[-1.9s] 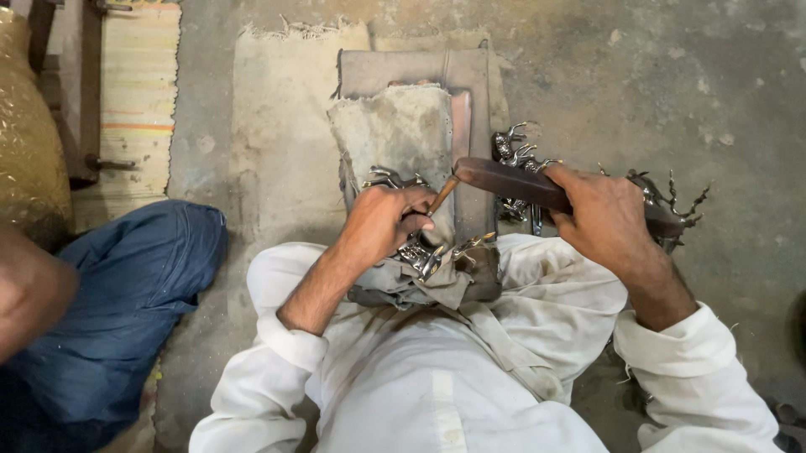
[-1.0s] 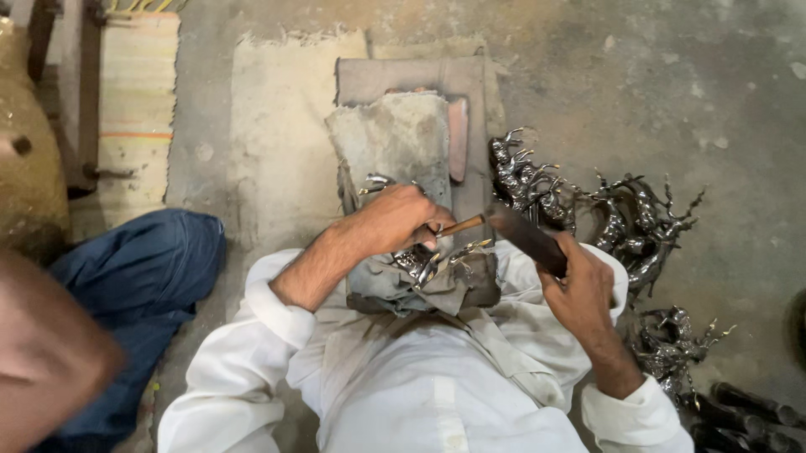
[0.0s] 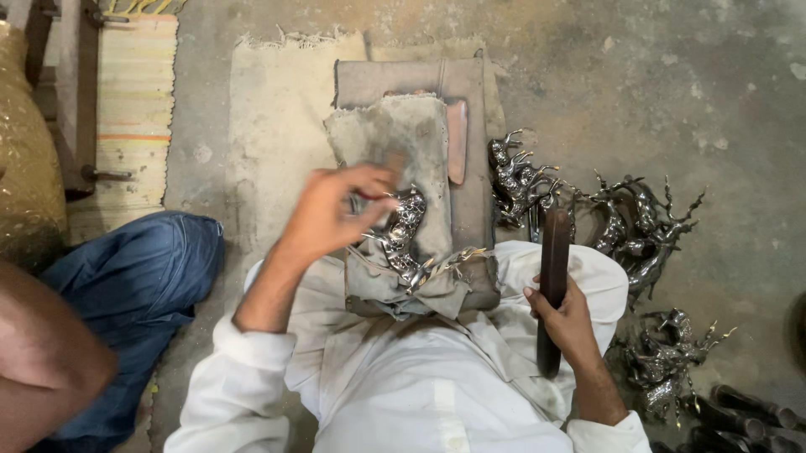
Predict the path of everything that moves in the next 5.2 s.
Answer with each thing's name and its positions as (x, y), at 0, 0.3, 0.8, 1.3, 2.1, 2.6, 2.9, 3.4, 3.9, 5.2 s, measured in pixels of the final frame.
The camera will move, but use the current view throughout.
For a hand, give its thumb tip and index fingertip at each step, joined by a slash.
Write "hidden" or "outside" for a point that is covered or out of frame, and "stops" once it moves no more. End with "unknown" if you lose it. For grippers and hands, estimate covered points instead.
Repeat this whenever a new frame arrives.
dark wooden mallet stick: (553, 289) (486, 343) stops
small chisel with brown handle: (392, 176) (293, 203) (287, 200) (282, 198) (367, 274) (423, 332) (423, 325) (443, 364) (438, 375) (332, 229)
grey cloth cord: (378, 269) (378, 269) (370, 263) (344, 248) (417, 281) (456, 311) (450, 312) (380, 318) (371, 315) (403, 257)
left hand: (388, 201)/(389, 185) (303, 206)/(309, 202) (360, 193)/(372, 194) (298, 174)/(307, 191) (364, 284)/(362, 270) (422, 342)/(424, 326) (418, 337)/(426, 321) (436, 370)/(444, 353) (429, 374)/(439, 361) (357, 238)/(343, 224)
right hand: (525, 290)/(534, 278) (512, 280)/(519, 261) (460, 263)/(474, 239) (468, 268)/(471, 239) (478, 227)/(467, 223) (511, 208)/(511, 193) (494, 261)/(491, 248) (461, 245)/(465, 228) (423, 320)/(414, 306) (466, 256)/(462, 258)

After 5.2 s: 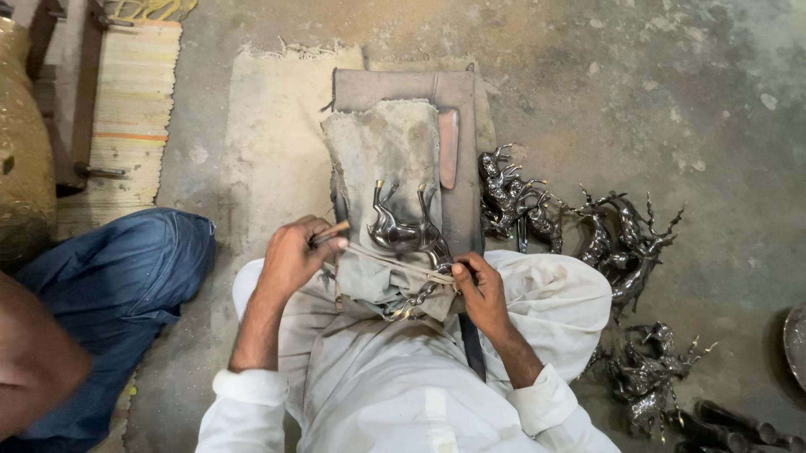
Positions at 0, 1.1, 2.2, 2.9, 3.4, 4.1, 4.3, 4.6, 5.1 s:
small chisel with brown handle: (324, 234) (314, 250) (319, 210) (368, 162) (311, 207) hidden hidden hidden (318, 217)
grey cloth cord: (393, 262) (385, 252) (389, 252) (416, 267) (352, 209) stops
left hand: (348, 243)/(335, 229) (325, 248)/(319, 245) (347, 220)/(339, 223) (388, 183)/(378, 181) (329, 220)/(325, 206) (336, 204)/(349, 211) (336, 195)/(342, 187) (355, 198)/(358, 194) (327, 211)/(327, 200)

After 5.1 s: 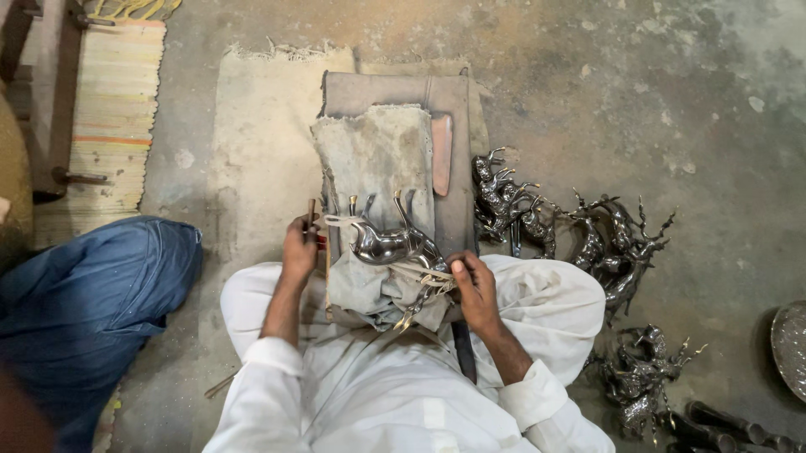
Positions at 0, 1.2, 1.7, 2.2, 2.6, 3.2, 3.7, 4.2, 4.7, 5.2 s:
dark wooden mallet stick: (463, 351) (538, 276) (532, 180) (543, 180) (529, 170) (511, 141) (508, 148) (516, 158) (545, 177) (559, 188)
small chisel with brown handle: (310, 221) (409, 181) (420, 191) (433, 193) (424, 186) (407, 187) (402, 193) (405, 198) (440, 204) (438, 208)
grey cloth cord: (343, 221) (435, 276) stops
left hand: (319, 215)/(319, 204) (417, 211)/(410, 188) (423, 214)/(415, 191) (430, 218)/(434, 193) (423, 212)/(420, 189) (414, 213)/(402, 193) (413, 218)/(395, 201) (415, 219)/(399, 199) (430, 230)/(439, 201) (428, 234)/(440, 203)
right hand: (456, 261)/(448, 264) (530, 275)/(517, 271) (513, 202)/(526, 177) (542, 198)/(541, 172) (523, 186)/(522, 157) (503, 156)/(504, 127) (508, 163)/(494, 134) (507, 175)/(492, 143) (537, 204)/(550, 179) (533, 212)/(547, 195)

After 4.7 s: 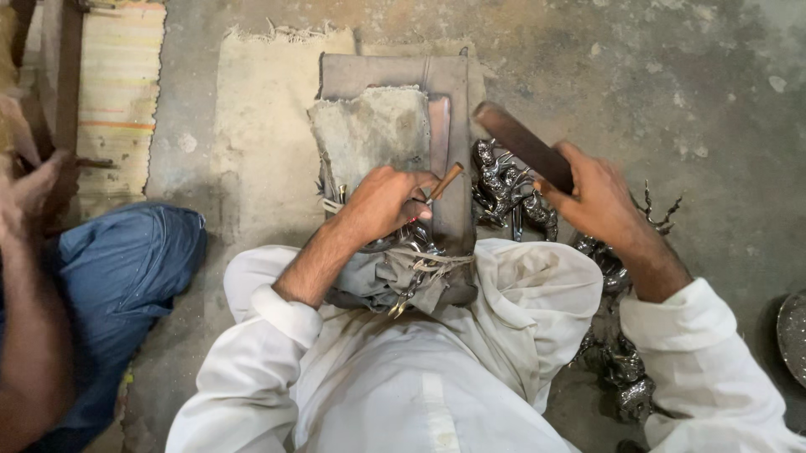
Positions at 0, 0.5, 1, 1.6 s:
dark wooden mallet stick: (544, 161) (559, 172) (534, 151) (507, 112)
small chisel with brown handle: (440, 189) (438, 193) (420, 186) (410, 186)
left hand: (430, 214)/(439, 185) (428, 219)/(440, 188) (418, 210)/(413, 184) (418, 212)/(400, 193)
right hand: (539, 189)/(552, 163) (534, 197)/(549, 180) (531, 170)/(534, 141) (507, 138)/(516, 110)

